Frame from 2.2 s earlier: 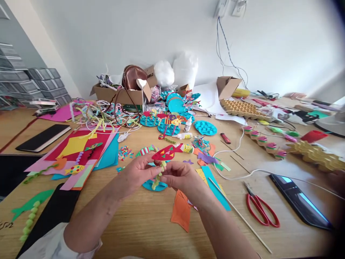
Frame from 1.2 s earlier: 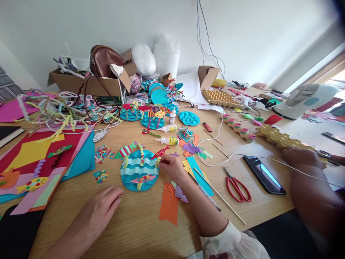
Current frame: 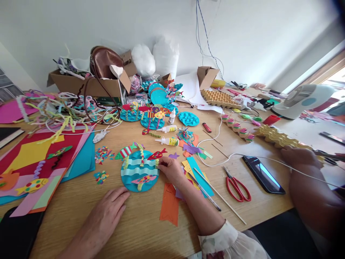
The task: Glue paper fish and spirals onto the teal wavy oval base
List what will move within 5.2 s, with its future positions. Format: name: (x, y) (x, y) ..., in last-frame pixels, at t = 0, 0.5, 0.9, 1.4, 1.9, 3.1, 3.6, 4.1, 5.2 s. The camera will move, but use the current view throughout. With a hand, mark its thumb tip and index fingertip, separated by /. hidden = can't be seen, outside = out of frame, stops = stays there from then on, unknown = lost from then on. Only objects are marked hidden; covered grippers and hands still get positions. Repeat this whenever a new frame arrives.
red paper fish on a yellow-green spiral: (157, 155) (160, 155) (159, 155) (158, 157) (155, 159) (143, 163) (165, 154) (162, 159) (160, 160)
left hand: (122, 203)/(131, 196) (121, 202)/(130, 193) (122, 200)/(132, 190) (117, 185)/(131, 176) (132, 174)/(143, 167) unknown
right hand: (157, 166)/(158, 168) (157, 167)/(158, 168) (157, 167)/(160, 169) (158, 168)/(159, 169) (158, 168)/(156, 167) (152, 170)/(149, 166) (158, 167)/(158, 170) (159, 166)/(154, 168) (161, 167)/(157, 169)

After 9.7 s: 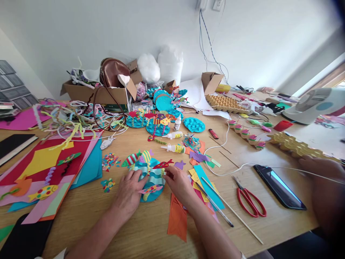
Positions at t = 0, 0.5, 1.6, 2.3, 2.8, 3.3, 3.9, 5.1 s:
red paper fish on a yellow-green spiral: (163, 165) (162, 164) (162, 164) hidden hidden hidden (156, 164) hidden
yellow-green striped paper fish with purple fins: (146, 156) (146, 156) (145, 158) (135, 166) (127, 173) (139, 167) stops
right hand: (165, 176)/(163, 175) (167, 178)/(163, 175) (150, 161)/(141, 155) (143, 179)/(141, 181) (142, 185)/(140, 186) (146, 161)/(143, 157) (154, 172)/(151, 171) (151, 175)/(150, 174)

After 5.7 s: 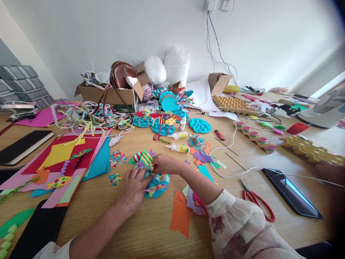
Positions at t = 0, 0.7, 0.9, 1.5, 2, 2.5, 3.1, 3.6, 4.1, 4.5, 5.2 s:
red paper fish on a yellow-green spiral: hidden (164, 163) (165, 172) (167, 166) (168, 164) (169, 164) (167, 163) (168, 162) (167, 161) (166, 161) (167, 158)
left hand: (145, 182)/(153, 177) (143, 182)/(154, 177) (136, 186)/(148, 184) (140, 213)/(160, 208) (156, 219)/(177, 206) (133, 192)/(143, 184) (147, 180)/(155, 168) (149, 178)/(159, 171) (147, 177)/(158, 169) (146, 178)/(159, 170) (153, 180)/(160, 177)
right hand: (154, 173)/(155, 171) (164, 167)/(158, 168) (169, 172)/(161, 173) (167, 172)/(165, 172) stops

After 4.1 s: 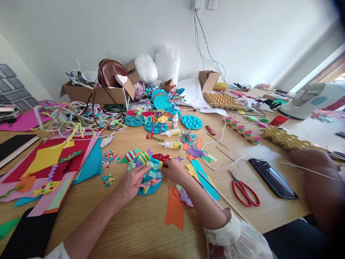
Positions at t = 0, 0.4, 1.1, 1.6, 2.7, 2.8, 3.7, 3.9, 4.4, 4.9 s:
left hand: (141, 175)/(151, 167) (140, 176)/(153, 167) (147, 178)/(154, 174) (152, 179)/(152, 176) (151, 176)/(149, 177) (151, 177)/(150, 176) (156, 178)/(153, 178) (156, 177)/(152, 178) (156, 178)/(153, 178) (149, 180)/(153, 177)

